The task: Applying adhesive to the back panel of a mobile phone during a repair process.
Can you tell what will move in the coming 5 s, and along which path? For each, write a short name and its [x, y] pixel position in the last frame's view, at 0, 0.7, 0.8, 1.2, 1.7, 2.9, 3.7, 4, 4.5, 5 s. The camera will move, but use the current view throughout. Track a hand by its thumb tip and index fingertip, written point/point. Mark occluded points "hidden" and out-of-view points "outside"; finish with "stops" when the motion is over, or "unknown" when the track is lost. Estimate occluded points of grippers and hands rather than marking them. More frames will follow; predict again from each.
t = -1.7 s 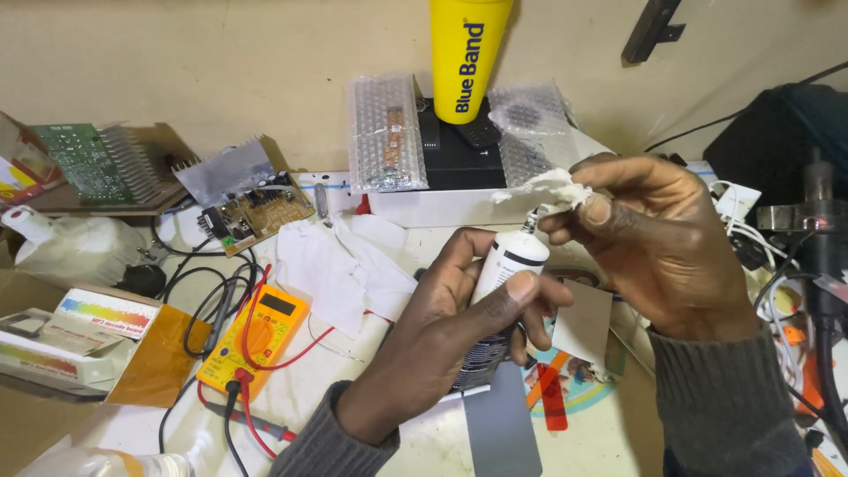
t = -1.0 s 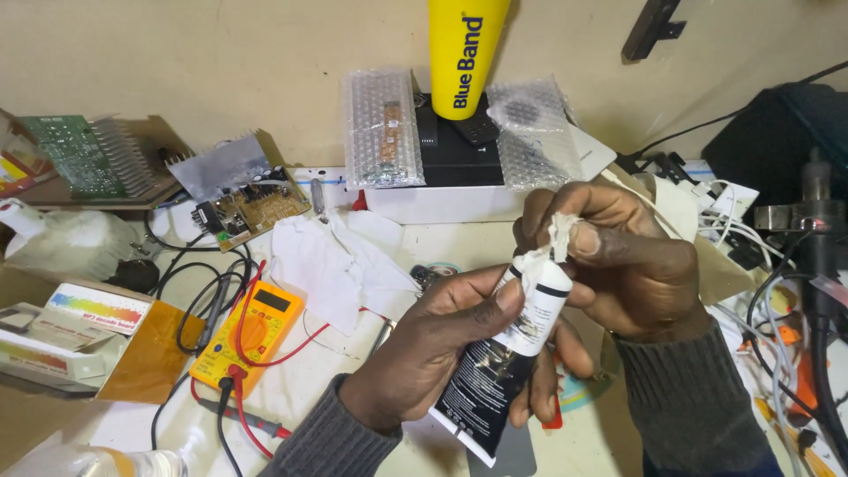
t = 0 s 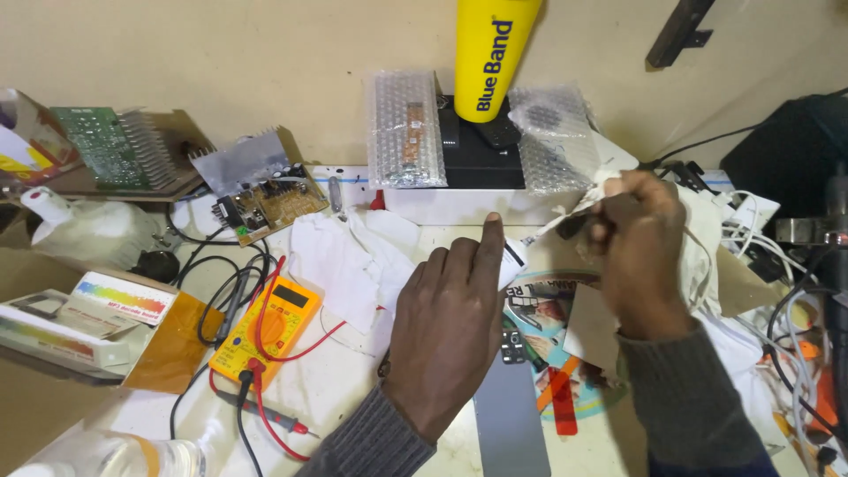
black and white glue tube: [506, 269] [521, 322] [522, 340] [509, 272] [499, 349] [476, 257] [474, 254] [468, 248] [557, 277] [690, 299]
small white tissue scrap: [592, 196] [564, 237] [557, 237] [526, 224] [559, 240] [501, 234] hidden hidden hidden hidden
left hand: [498, 291]/[497, 217] [557, 288]/[571, 300] [553, 287]/[589, 304] [530, 275]/[513, 257] [533, 285]/[588, 317] [482, 269]/[465, 227] [493, 259]/[465, 217] [496, 241]/[467, 237] [531, 282]/[510, 243] [524, 367]/[507, 323]
right hand: [595, 192]/[599, 201] [582, 244]/[579, 235] [577, 241]/[559, 237] [534, 231]/[544, 242] [566, 243]/[556, 254] [498, 236]/[503, 248] [556, 220]/[577, 226] [556, 234]/[552, 218] [601, 304]/[591, 275] [733, 309]/[694, 296]

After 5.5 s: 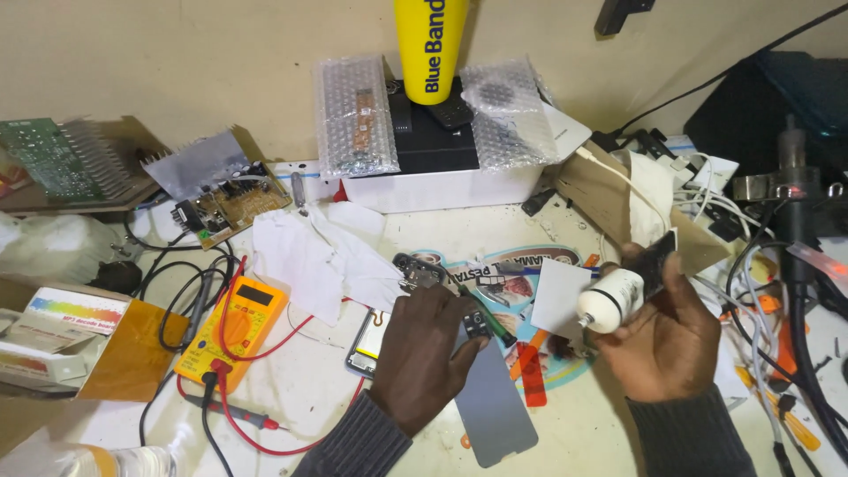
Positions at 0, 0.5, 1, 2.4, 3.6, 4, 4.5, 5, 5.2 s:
black and white glue tube: [628, 285] [610, 282] [610, 281] [641, 274] [623, 312] [611, 332] [615, 244] [530, 271] [518, 291]
grey-blue phone back panel: [490, 391] [478, 451] [485, 452] [485, 452] [500, 466] [503, 456] [433, 333] [408, 311] [381, 289]
large crumpled white cloth: [322, 257] [322, 257] [322, 257] [154, 201] [221, 213] stops
left hand: [485, 341]/[474, 306] [497, 404]/[489, 368] [321, 296]/[335, 269] [178, 231]/[143, 200] [446, 417]/[458, 437] [456, 419]/[457, 450] [448, 316]/[454, 289] [358, 258]/[421, 250] [326, 253]/[388, 222]
right hand: [673, 261]/[628, 250] [630, 276]/[616, 268] [628, 274]/[607, 258] [664, 266]/[640, 258] [638, 315]/[608, 284] [622, 335]/[611, 304] [580, 268]/[576, 210] [498, 278]/[515, 255] [490, 296]/[497, 282]

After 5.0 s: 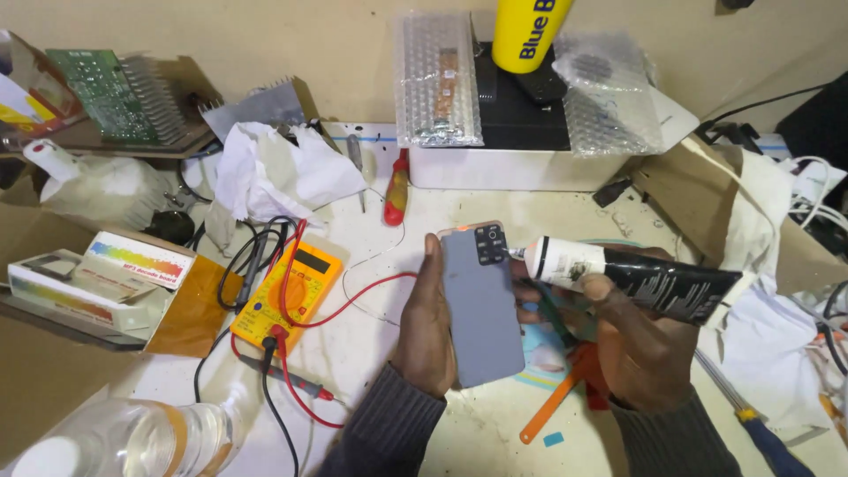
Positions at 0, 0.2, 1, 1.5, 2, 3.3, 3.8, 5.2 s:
black and white glue tube: [632, 278] [614, 299] [612, 285] [588, 303] [579, 304] [612, 290] [598, 254] [579, 288]
grey-blue phone back panel: [480, 303] [455, 278] [446, 256] [458, 260] [455, 260] [457, 259] [566, 323] [452, 262]
left hand: [436, 241]/[501, 239] [404, 233]/[470, 205] [445, 231]/[433, 203] [451, 254]/[445, 213] [446, 248]/[442, 209] [451, 248]/[448, 221] [544, 315]/[538, 318] [455, 258]/[441, 236]
right hand: [592, 281]/[614, 258] [581, 300]/[586, 284] [574, 293]/[579, 281] [547, 304]/[566, 301] [544, 305]/[559, 300] [578, 296]/[586, 300] [634, 280]/[590, 251] [559, 308]/[556, 294]

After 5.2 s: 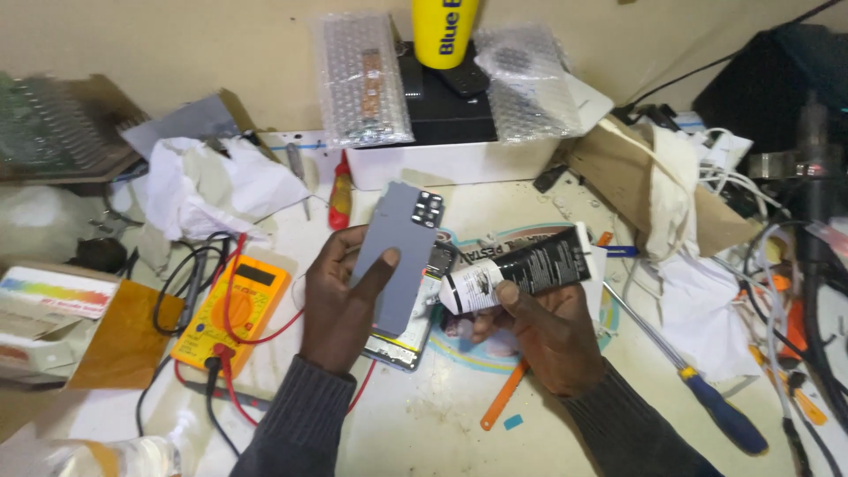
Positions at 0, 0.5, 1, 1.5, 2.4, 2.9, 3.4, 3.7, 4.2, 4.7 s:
black and white glue tube: [517, 270] [516, 301] [519, 300] [518, 301] [516, 302] stops
right hand: [500, 292]/[497, 279] [490, 306]/[502, 290] [494, 303]/[498, 297] [494, 305]/[488, 291] [489, 307]/[492, 283] [490, 308]/[488, 289] [489, 312]/[486, 295] [484, 308]/[476, 296] [481, 315]/[478, 289] [484, 311]/[484, 292]

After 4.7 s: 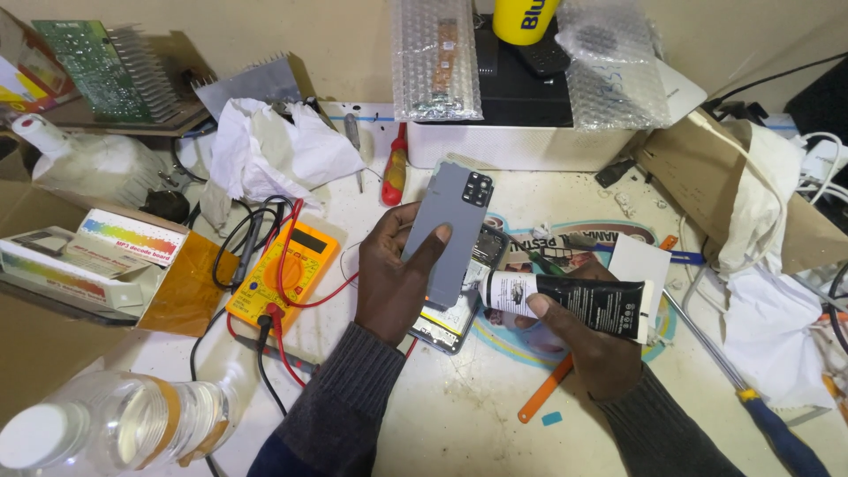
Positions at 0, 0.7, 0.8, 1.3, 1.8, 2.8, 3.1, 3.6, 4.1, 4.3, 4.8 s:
black and white glue tube: [570, 301] [562, 304] [561, 306] [558, 307] [563, 304] [566, 302] [576, 300] [589, 286] stops
grey-blue phone back panel: [445, 235] [446, 234] [445, 234] [445, 234] [444, 233] [445, 234] [426, 228] [415, 225] stops
left hand: [449, 229]/[434, 207] [448, 227]/[435, 207] [448, 227]/[436, 207] [447, 228]/[435, 206] [447, 228]/[435, 207] [448, 227]/[434, 207] [421, 226]/[409, 211] [421, 231]/[391, 237] stops
right hand: [537, 302]/[539, 283] [532, 307]/[525, 321] [531, 308]/[526, 315] [531, 313]/[524, 318] [532, 313]/[525, 316] [532, 305]/[541, 304] [549, 299]/[560, 297] [549, 297]/[549, 278] [554, 303]/[549, 276] [552, 301]/[549, 275] [547, 298]/[542, 274]

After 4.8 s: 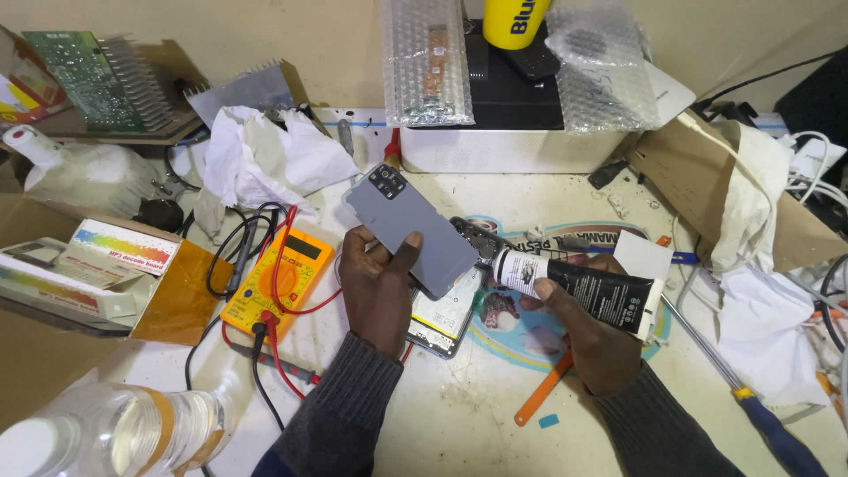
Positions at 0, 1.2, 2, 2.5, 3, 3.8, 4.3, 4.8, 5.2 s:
black and white glue tube: [578, 288] [567, 292] [565, 294] [558, 301] [555, 302] [552, 303] [556, 300] [550, 306] [546, 311]
right hand: [542, 301]/[537, 277] [537, 295]/[532, 281] [533, 296]/[535, 281] [529, 305]/[533, 288] [529, 304]/[531, 292] [535, 316]/[522, 302] [531, 306]/[523, 296] [522, 316]/[530, 302] [515, 311]/[542, 312]

